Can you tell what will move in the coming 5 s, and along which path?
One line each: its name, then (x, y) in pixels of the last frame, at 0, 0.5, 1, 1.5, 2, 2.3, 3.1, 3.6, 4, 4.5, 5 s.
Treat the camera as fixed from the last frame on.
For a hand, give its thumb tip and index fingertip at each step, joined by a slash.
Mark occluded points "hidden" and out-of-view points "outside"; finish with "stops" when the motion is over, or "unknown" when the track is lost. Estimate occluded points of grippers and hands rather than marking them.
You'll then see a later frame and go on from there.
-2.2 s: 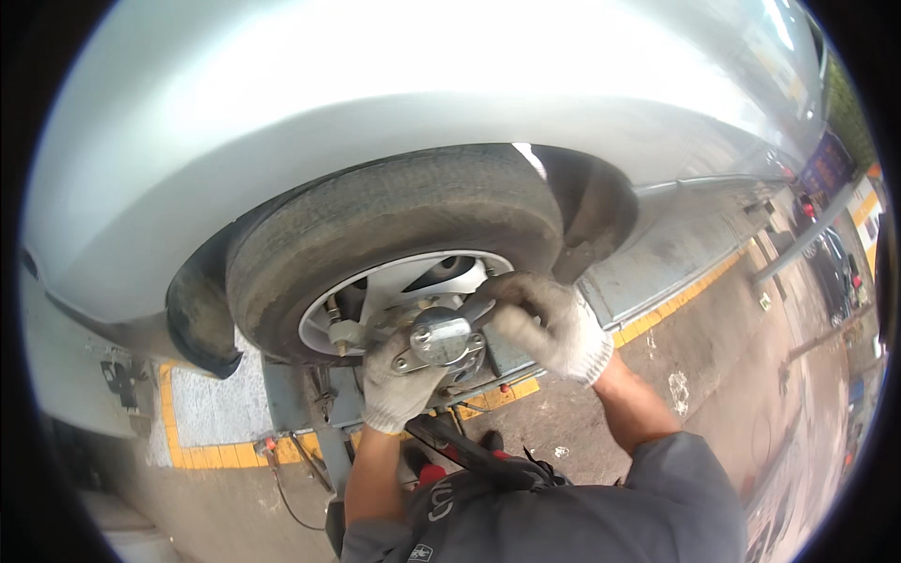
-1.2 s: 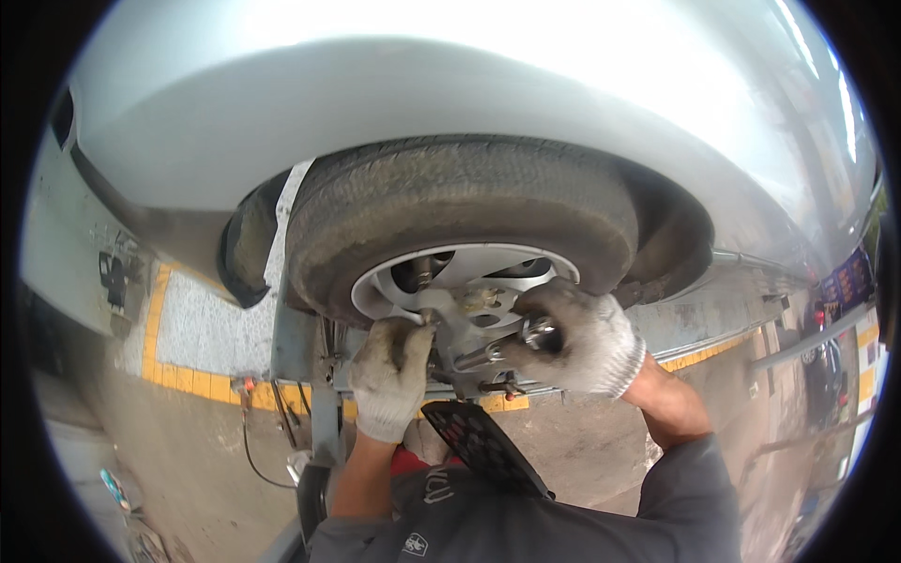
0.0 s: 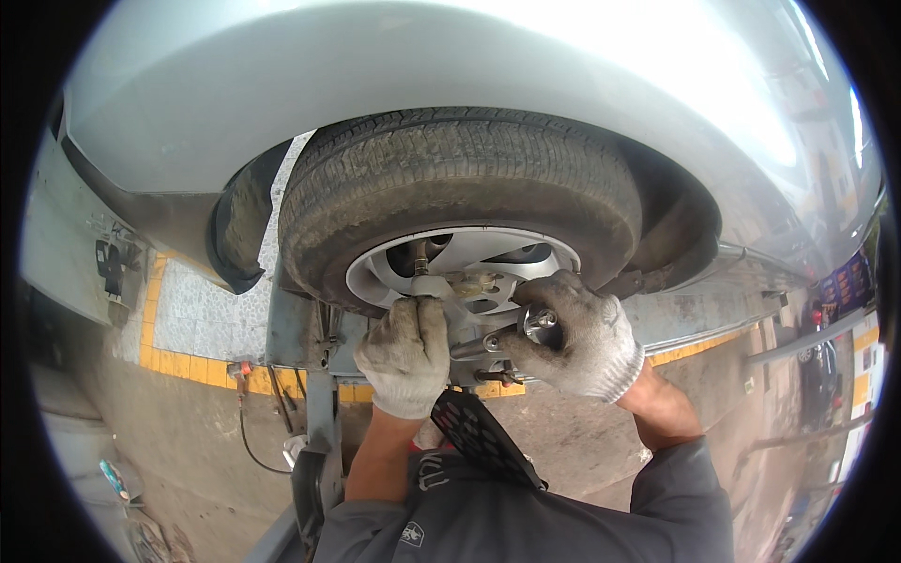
metal wheel alignment clamp with black dotted target: (467, 346) (462, 344) (468, 339) (463, 340) (466, 339) (465, 338) (494, 336) (471, 333) (451, 341) (447, 331) (462, 333)
left hand: (423, 313)/(421, 304) (479, 366)/(435, 309) (487, 361)/(442, 301) (494, 362)/(443, 300) (493, 364)/(440, 300) (494, 362)/(443, 299) (475, 369)/(423, 309) (448, 376)/(394, 316) (418, 376)/(377, 334) (417, 364)/(378, 328) (469, 363)/(422, 300)
right hand: (507, 342)/(527, 295) (522, 351)/(529, 293) (535, 366)/(545, 279) (546, 357)/(536, 290) (553, 356)/(532, 276) (565, 355)/(521, 310) (589, 314)/(596, 299) (562, 314)/(582, 309) (564, 309)/(579, 312) (567, 308)/(579, 307) (516, 365)/(544, 285)

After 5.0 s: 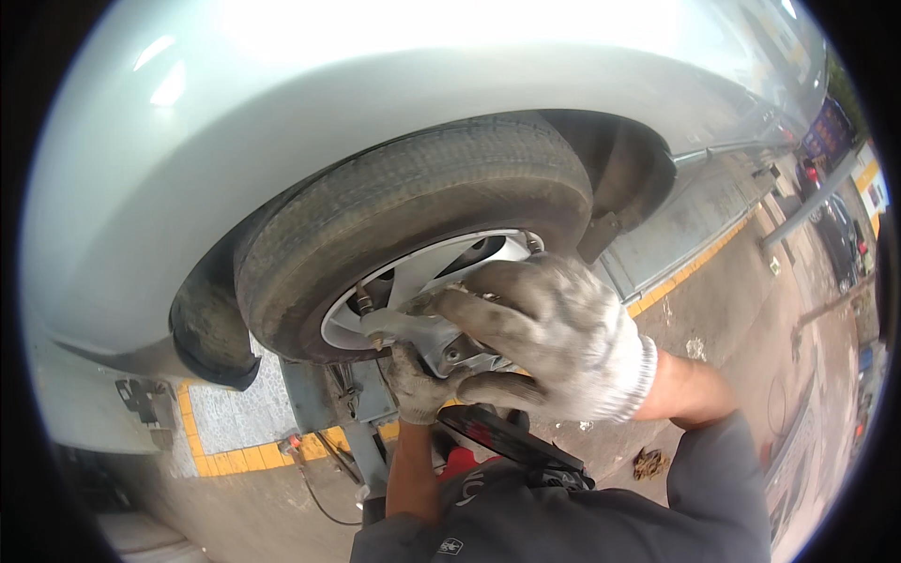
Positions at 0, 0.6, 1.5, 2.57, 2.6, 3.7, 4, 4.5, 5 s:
metal wheel alignment clamp with black dotted target: (443, 355) (448, 354) (450, 359) (445, 359) (445, 360) (445, 358) (445, 359) (443, 363) (434, 326)
left hand: (475, 370)/(407, 329) (431, 370)/(383, 340) (367, 332)/(391, 348) (368, 333)/(397, 345) (369, 333)/(397, 348) (370, 334)/(401, 346) (374, 332)/(401, 339) (384, 392)/(392, 383) (417, 400)/(445, 386)
right hand: (486, 382)/(473, 299) (472, 331)/(463, 256) (460, 334)/(456, 264) (497, 359)/(463, 290) (494, 362)/(463, 289) (485, 357)/(468, 308) (475, 347)/(468, 311) (474, 357)/(458, 308) (449, 361)/(448, 308)

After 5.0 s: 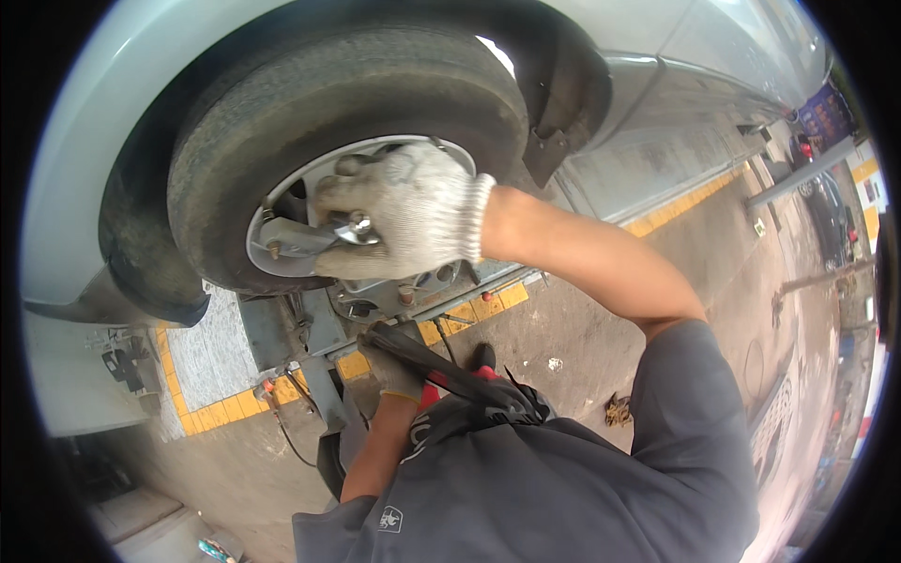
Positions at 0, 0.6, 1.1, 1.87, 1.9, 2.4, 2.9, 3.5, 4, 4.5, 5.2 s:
metal wheel alignment clamp with black dotted target: (359, 246) (327, 246) (339, 244) (376, 272) (377, 269) (387, 269) (384, 272) (384, 278) (384, 281) (387, 264) (366, 263)
left hand: (360, 329)/(388, 314) (396, 333)/(403, 340) (367, 331)/(382, 321) (373, 323)/(408, 303) (375, 323)/(410, 303) (385, 322)/(422, 305) (385, 322)/(410, 311) (395, 324)/(419, 323) (395, 327)/(409, 319) (398, 323)/(419, 329) (441, 343)/(433, 345)
right hand: (332, 268)/(342, 217) (330, 259)/(326, 222) (330, 256)/(338, 184) (402, 227)/(363, 176) (407, 219)/(368, 172) (407, 262)/(383, 176) (427, 250)/(351, 199) (424, 250)/(340, 198) (421, 247)/(339, 200) (391, 270)/(338, 162) (349, 279)/(299, 221)

